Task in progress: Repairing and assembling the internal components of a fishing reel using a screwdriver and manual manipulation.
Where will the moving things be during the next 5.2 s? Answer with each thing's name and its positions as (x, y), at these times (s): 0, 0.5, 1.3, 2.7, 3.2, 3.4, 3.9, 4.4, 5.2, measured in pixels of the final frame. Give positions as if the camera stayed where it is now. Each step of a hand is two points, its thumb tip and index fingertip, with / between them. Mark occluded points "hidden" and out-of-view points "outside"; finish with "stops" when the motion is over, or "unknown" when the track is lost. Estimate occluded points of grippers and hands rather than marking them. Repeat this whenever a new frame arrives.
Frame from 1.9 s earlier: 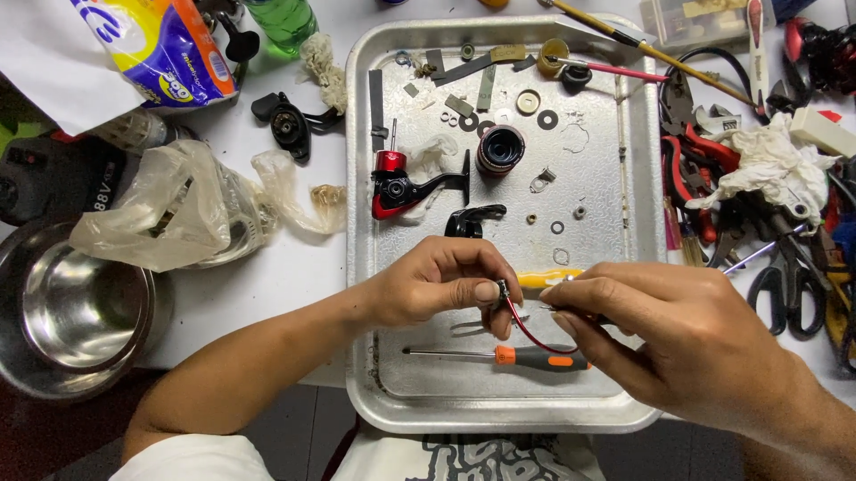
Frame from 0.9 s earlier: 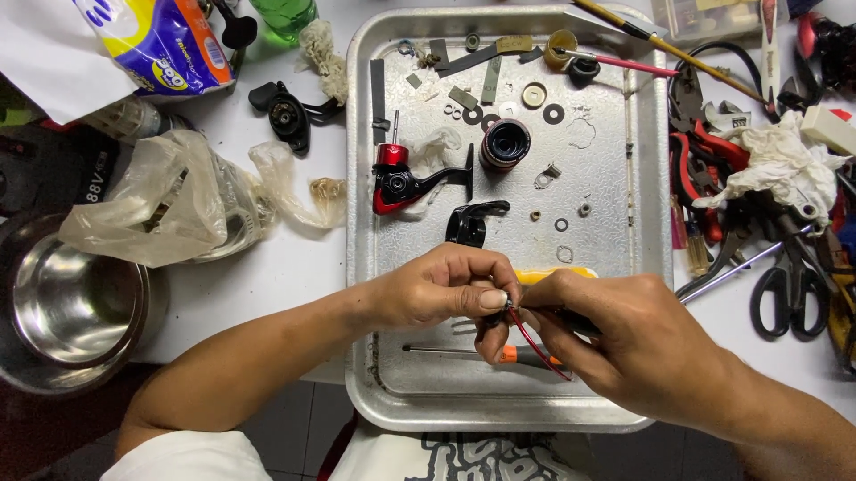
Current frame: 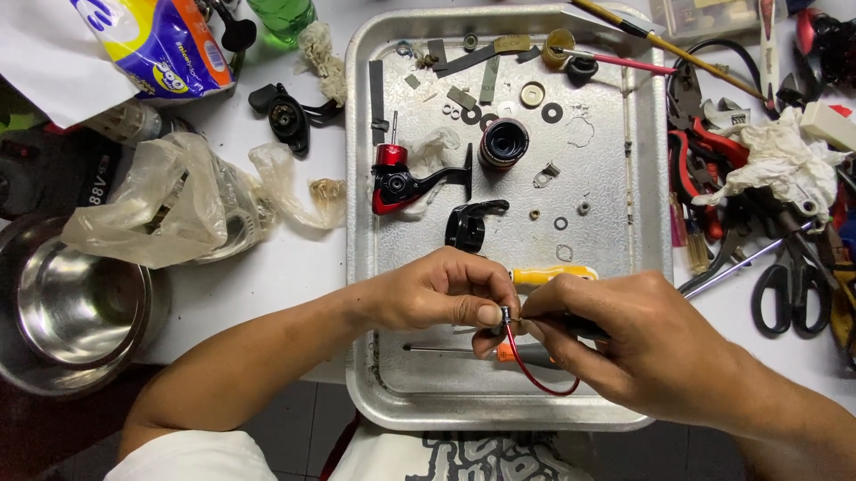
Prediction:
red bail wire with black bail arm: (520, 363) (518, 366) (517, 366) (518, 368) (521, 365) (525, 363) (526, 349) (534, 308) (534, 250)
small black-handled screwdriver: (575, 325) (570, 328) (564, 325) (566, 329) (574, 315) (573, 320) (569, 319) (622, 268) (595, 313)
left hand: (497, 317)/(511, 324) (497, 321)/(511, 328) (499, 323)/(509, 332) (506, 328)/(505, 338) (503, 319)/(508, 332) (501, 314)/(506, 328) (506, 309)/(510, 320) (488, 277)/(508, 287) (485, 277)/(498, 262)
right hand: (536, 332)/(528, 323) (532, 341)/(526, 326) (532, 341)/(532, 333) (526, 346)/(546, 341) (530, 331)/(531, 329) (531, 334)/(530, 328) (531, 329)/(519, 315) (568, 274)/(566, 268) (554, 318)/(553, 289)

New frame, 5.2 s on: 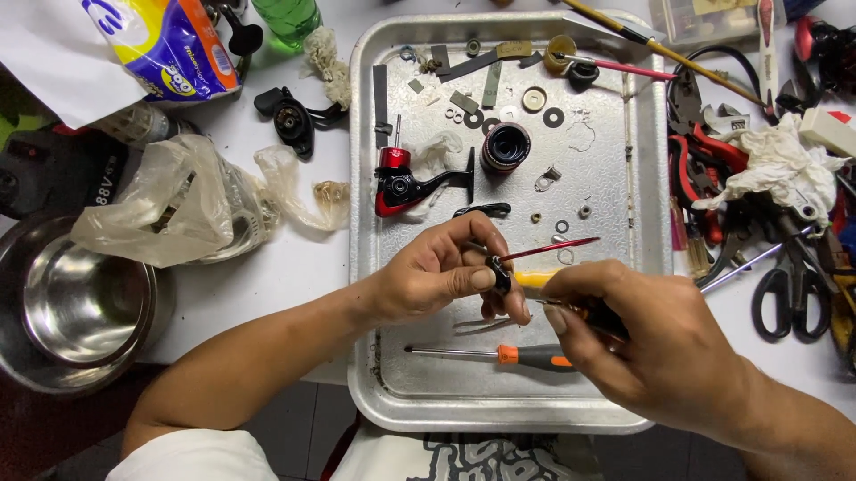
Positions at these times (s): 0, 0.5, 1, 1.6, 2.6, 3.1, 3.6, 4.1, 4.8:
small black-handled screwdriver: (595, 314) (577, 318) hidden hidden hidden hidden hidden hidden hidden
left hand: (486, 277)/(499, 263) (495, 286)/(497, 273) (500, 294)/(497, 281) (497, 290)/(496, 274) (497, 288)/(498, 281) (496, 290)/(495, 276) (494, 290)/(495, 280) stops
right hand: (555, 319)/(554, 290) (543, 300)/(529, 283) (538, 305)/(522, 284) (530, 306)/(517, 277) (536, 308)/(518, 282) (539, 304)/(519, 285) (537, 302)/(517, 284) (531, 304)/(516, 284) (527, 294)/(511, 276)

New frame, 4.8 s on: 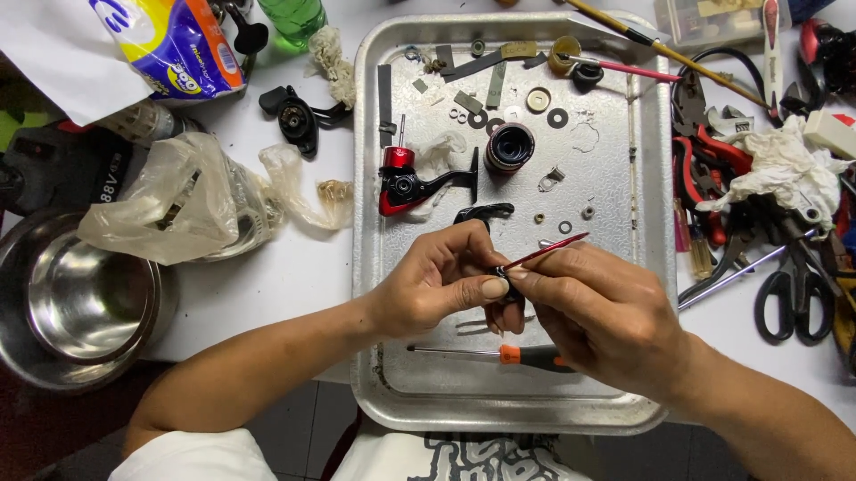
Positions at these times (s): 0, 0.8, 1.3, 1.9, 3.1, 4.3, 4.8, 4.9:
red bail wire with black bail arm: (538, 254) (541, 250) (548, 264) (543, 258) (534, 255) (569, 260) (570, 271) (572, 275)
small black-handled screwdriver: hidden (593, 308) (631, 293) (612, 286) (565, 296) (562, 305) (562, 311) (563, 315)
left hand: (500, 288)/(493, 280) (501, 280)/(505, 268) (496, 276)/(513, 272) (512, 289)/(544, 243) (503, 271)/(512, 274) (507, 302)/(511, 291) stops
right hand: (532, 296)/(516, 277) (554, 293)/(546, 279) (576, 274)/(586, 266) (555, 282)/(574, 277) (529, 293)/(523, 290) (525, 302)/(513, 307) (525, 308)/(519, 314) (525, 311)/(521, 314)

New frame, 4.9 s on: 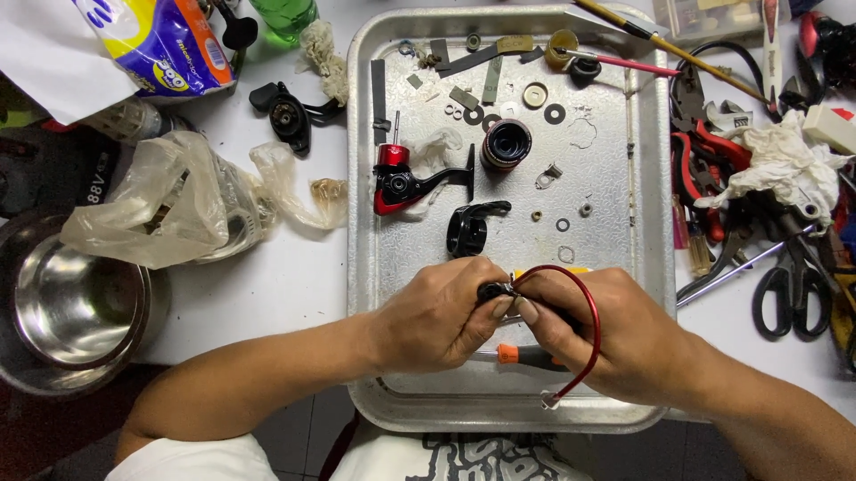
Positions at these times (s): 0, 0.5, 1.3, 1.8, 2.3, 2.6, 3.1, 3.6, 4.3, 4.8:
red bail wire with black bail arm: (571, 275) (571, 299) (565, 307) (567, 312) (570, 313) (568, 319) (573, 318) (532, 360) (509, 361) (491, 338)
small black-handled screwdriver: (562, 315) (558, 331) (561, 338) (563, 345) (559, 349) (561, 350) (560, 350) (588, 318) (535, 330) (534, 320)
left hand: (504, 308)/(505, 290) (507, 316)/(505, 298) (503, 310)/(501, 295) (505, 311)/(500, 302) (500, 305)/(498, 307) (501, 309)/(500, 306) (503, 310)/(499, 305) (494, 321)/(510, 321) (482, 322)/(478, 343) (480, 311)/(485, 328)
right hand: (524, 312)/(520, 314) (517, 318)/(529, 334) (523, 324)/(512, 328) (521, 328)/(520, 336) (522, 329)/(542, 348) (522, 329)/(531, 346) (521, 327)/(542, 351) (552, 316)/(520, 301) (523, 331)/(523, 315) (530, 315)/(511, 301)

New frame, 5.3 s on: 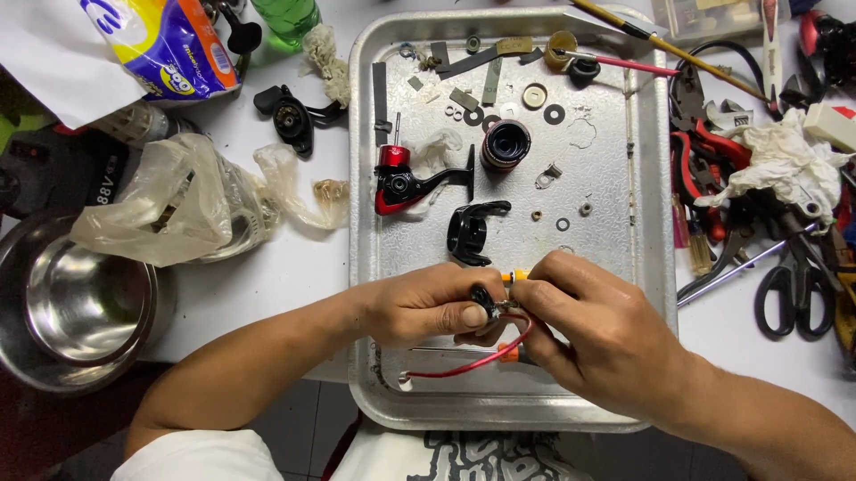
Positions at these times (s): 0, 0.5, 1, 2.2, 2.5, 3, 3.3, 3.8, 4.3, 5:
red bail wire with black bail arm: (500, 353) (489, 337) (489, 339) (507, 373) (511, 381) (502, 371) (504, 375) (501, 372) (501, 372) (498, 365)
small black-handled screwdriver: (546, 327) (529, 320) (529, 320) hidden hidden hidden hidden (555, 345) (554, 342) (556, 334)
left hand: (481, 316)/(489, 327) (480, 314)/(474, 330) (481, 312)/(471, 329) (485, 333)/(491, 355) (490, 339)/(468, 355) (487, 337)/(464, 351) (485, 340)/(475, 356) (486, 340)/(463, 355) (490, 337)/(470, 353) (487, 332)/(465, 348)
right hand: (523, 315)/(512, 301) (514, 323)/(514, 299) (517, 321)/(514, 301) (512, 329)/(535, 329) (513, 338)/(540, 339) (511, 334)/(534, 338) (512, 336)/(534, 339) (514, 343)/(539, 348) (512, 346)/(541, 352) (512, 342)/(546, 353)

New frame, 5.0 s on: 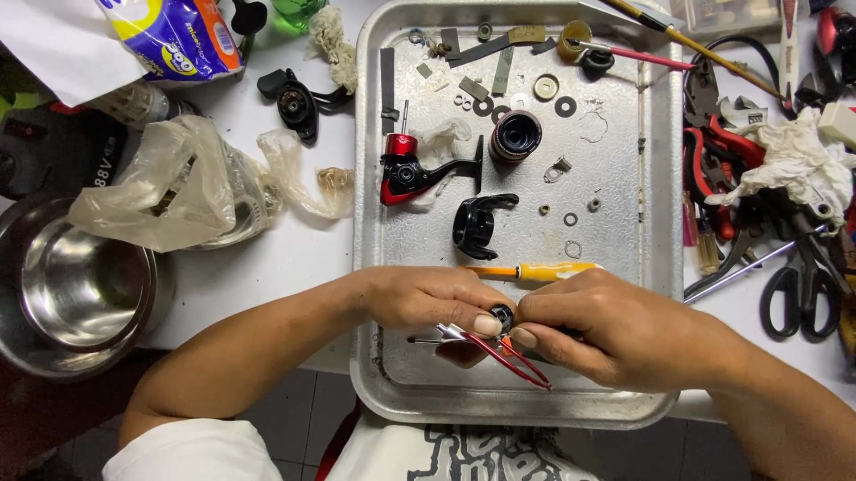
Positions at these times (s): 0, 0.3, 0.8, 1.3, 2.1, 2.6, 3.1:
red bail wire with black bail arm: (506, 361) (505, 361) (505, 347) (508, 343) (509, 349) (508, 351) (506, 345)
left hand: (496, 328)/(471, 343) (496, 328)/(475, 343) (495, 324)/(484, 349) (492, 318)/(477, 346) (497, 326)/(473, 350) (497, 326)/(476, 341) (496, 321)/(494, 348)

